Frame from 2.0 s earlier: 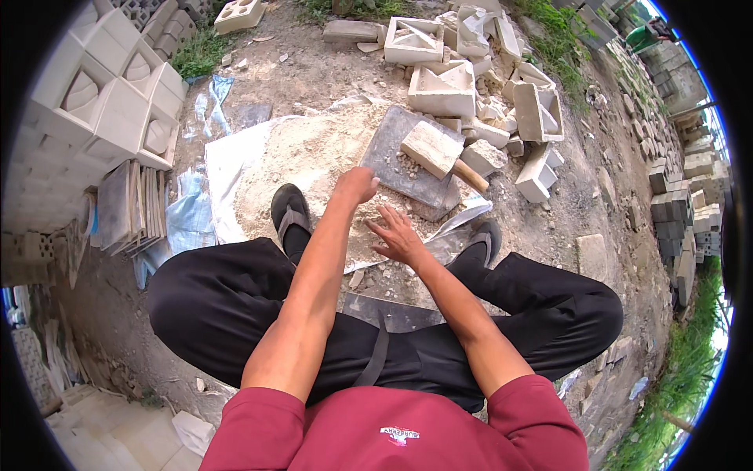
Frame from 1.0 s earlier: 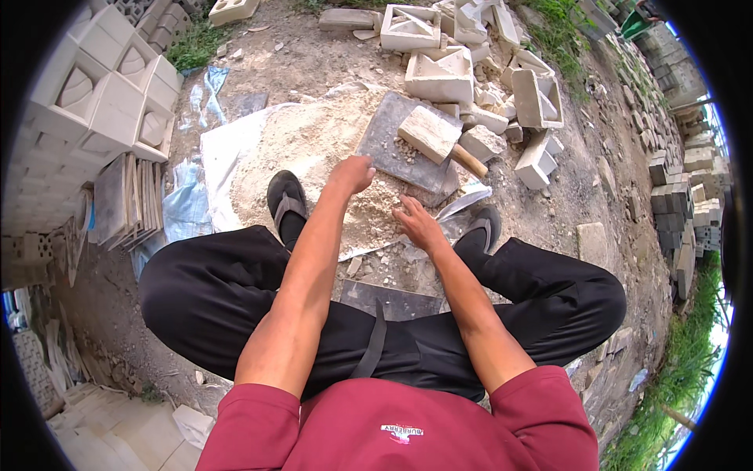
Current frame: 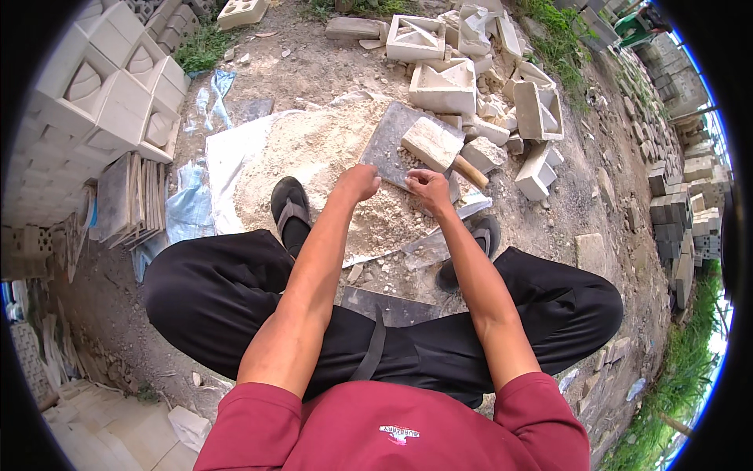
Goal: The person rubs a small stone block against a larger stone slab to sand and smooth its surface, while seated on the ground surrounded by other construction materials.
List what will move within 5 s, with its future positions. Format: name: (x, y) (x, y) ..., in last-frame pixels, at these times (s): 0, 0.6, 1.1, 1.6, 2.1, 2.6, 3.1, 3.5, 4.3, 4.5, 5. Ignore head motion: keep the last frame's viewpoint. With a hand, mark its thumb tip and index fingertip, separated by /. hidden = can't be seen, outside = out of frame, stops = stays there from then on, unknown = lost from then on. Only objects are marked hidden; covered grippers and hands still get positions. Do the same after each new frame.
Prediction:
wooden mallet with block-shaped head: (438, 150) (435, 149) (436, 139) (410, 146) (411, 143) (412, 138) (402, 146) (397, 151) (421, 154) (414, 144) (428, 142)
left hand: (379, 181)/(373, 179) (325, 69)/(313, 68) (326, 188)/(324, 173) (338, 194)/(337, 179) (330, 193)/(331, 178) (335, 194)/(335, 179) stops
right hand: (408, 182)/(410, 174) (449, 174)/(460, 155) (430, 173)/(436, 177) (409, 170)/(415, 181) (407, 162)/(411, 184) (405, 165)/(413, 181) (401, 172)/(412, 182) (401, 176)/(413, 185) (414, 185)/(426, 188) stops

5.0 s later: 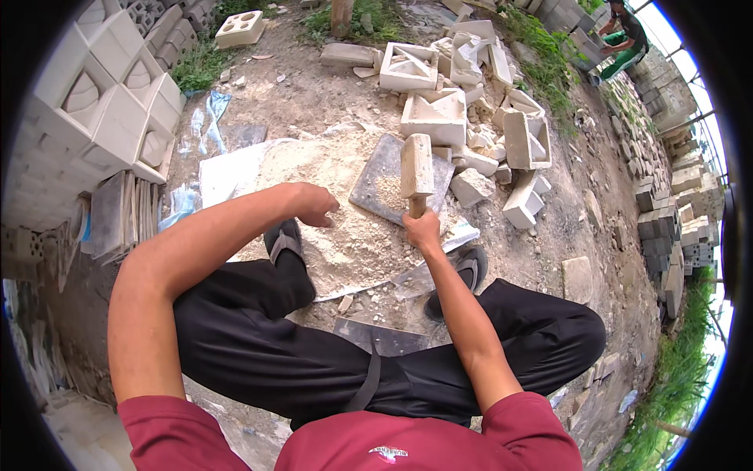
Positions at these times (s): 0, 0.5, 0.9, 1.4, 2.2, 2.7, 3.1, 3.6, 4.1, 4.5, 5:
wooden mallet with block-shaped head: (416, 175) (397, 185) (394, 184) (387, 184) (422, 183) (417, 178) (420, 176) (420, 169) (395, 182) (388, 179) (379, 180)
right hand: (405, 214)/(415, 217) (392, 223)/(404, 222) (391, 223)/(402, 222) (389, 222)/(400, 223) (418, 219)/(426, 223) (414, 216)/(418, 222) (403, 213)/(408, 220) (403, 208)/(408, 214) (391, 217)/(403, 218) (385, 218)/(395, 218) (380, 217)/(391, 222)

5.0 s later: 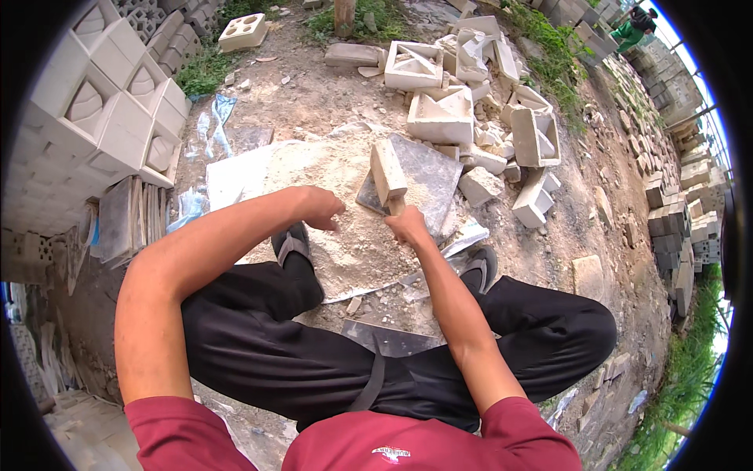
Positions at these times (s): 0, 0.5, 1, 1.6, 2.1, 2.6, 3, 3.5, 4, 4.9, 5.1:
wooden mallet with block-shaped head: (389, 179) (406, 169) (414, 169) (417, 179) (386, 178) (418, 164) (434, 171) (439, 172) (465, 170) (399, 159) (426, 179)
left hand: (336, 233)/(338, 216) (336, 231)/(335, 216) (340, 230)/(337, 215) (342, 228)/(342, 211) (334, 231)/(335, 214) (337, 232)/(337, 215) (338, 233)/(339, 214) (368, 215)/(362, 199) (422, 96)/(405, 73) (445, 226)/(429, 180) (456, 171)/(432, 132)
right hand: (391, 217)/(402, 222) (401, 207)/(410, 212) (405, 212)/(414, 218) (404, 219)/(410, 227) (385, 221)/(395, 224) (409, 206)/(415, 213) (421, 214)/(425, 222) (434, 186)/(438, 190) (416, 196)/(417, 196) (388, 190)/(399, 182) (410, 212)/(425, 214)

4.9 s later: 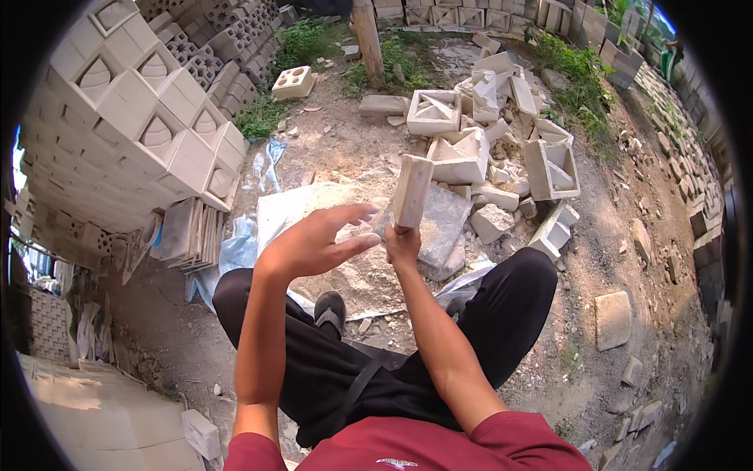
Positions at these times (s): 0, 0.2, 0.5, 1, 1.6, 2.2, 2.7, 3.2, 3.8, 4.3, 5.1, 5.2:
wooden mallet with block-shaped head: (411, 198) (437, 216) (443, 240) (439, 240) (431, 238) (437, 224) (430, 230) (420, 229) (432, 218) (442, 225) (452, 227) (451, 228)
left hand: (386, 238)/(384, 205) (395, 197)/(391, 170) (356, 205)/(351, 190) (329, 191)/(325, 178) (360, 205)/(355, 189) (353, 205)/(347, 188) (354, 205)/(348, 189) (354, 204)/(348, 188) (357, 204)/(349, 188) (361, 205)/(355, 187) (358, 215)/(353, 192) (357, 213)/(351, 191)
right hand: (399, 223)/(412, 218) (420, 244)/(438, 248) (432, 268)/(448, 267) (433, 268)/(450, 261) (425, 260)/(443, 259) (426, 250)/(446, 251) (423, 256)/(442, 255) (415, 253)/(433, 250) (424, 246)/(443, 244) (433, 250)/(448, 255) (456, 263)/(465, 250) (452, 265)/(464, 252)

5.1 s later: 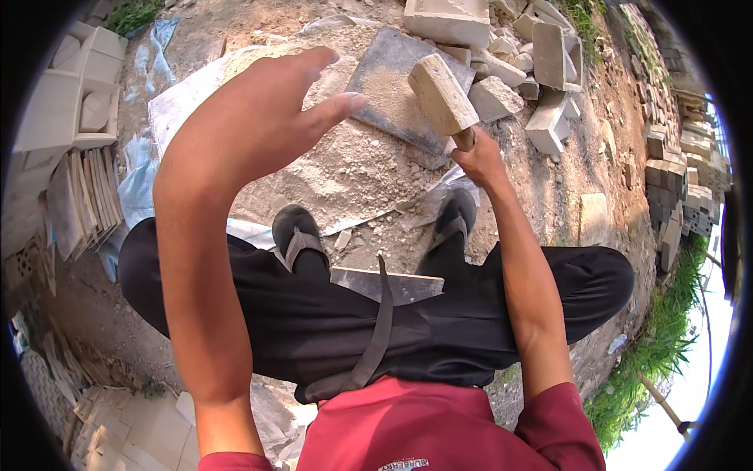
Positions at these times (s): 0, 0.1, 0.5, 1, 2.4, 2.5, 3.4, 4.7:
wooden mallet with block-shaped head: (446, 101) (442, 102) (419, 111) (407, 97) (390, 91) (386, 89) (408, 89) (451, 97)
left hand: (355, 103)/(327, 56) (354, 99)/(322, 53) (345, 80)/(311, 44) (328, 93)/(298, 56) (322, 91)/(290, 57) (323, 91)/(292, 59) (326, 89)/(297, 57) (338, 94)/(309, 60)
right hand: (455, 151)/(462, 133) (449, 152)/(459, 134) (418, 153)/(434, 144) (411, 144)/(427, 137) (393, 140)/(410, 130) (389, 139)/(407, 129) (408, 136)/(423, 128) (437, 137)/(449, 140)

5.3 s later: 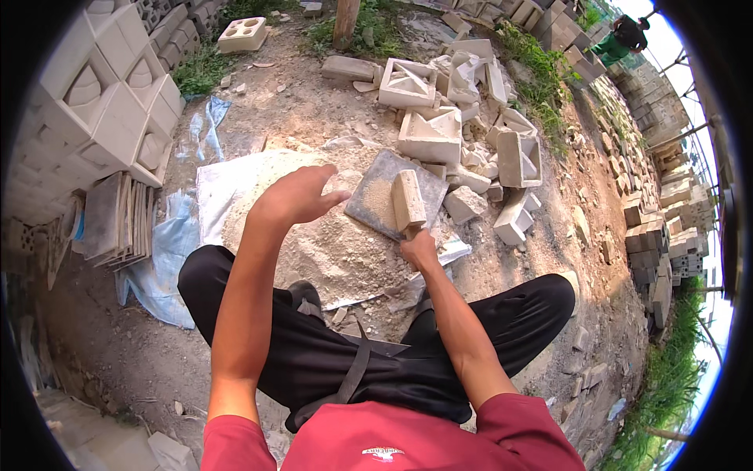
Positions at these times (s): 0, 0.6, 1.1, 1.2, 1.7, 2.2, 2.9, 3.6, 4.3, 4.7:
wooden mallet with block-shaped head: (408, 206) (389, 199) (381, 194) (382, 185) (393, 199) (414, 190) (397, 188) (389, 189) (399, 196) (410, 195)
right hand: (404, 240)/(420, 233) (389, 234)/(404, 227) (380, 231)/(395, 224) (379, 227)/(394, 219) (395, 232)/(408, 229) (402, 216)/(403, 222) (390, 216)/(396, 220) (379, 221)/(389, 220) (395, 225)/(407, 224) (412, 226)/(421, 227)

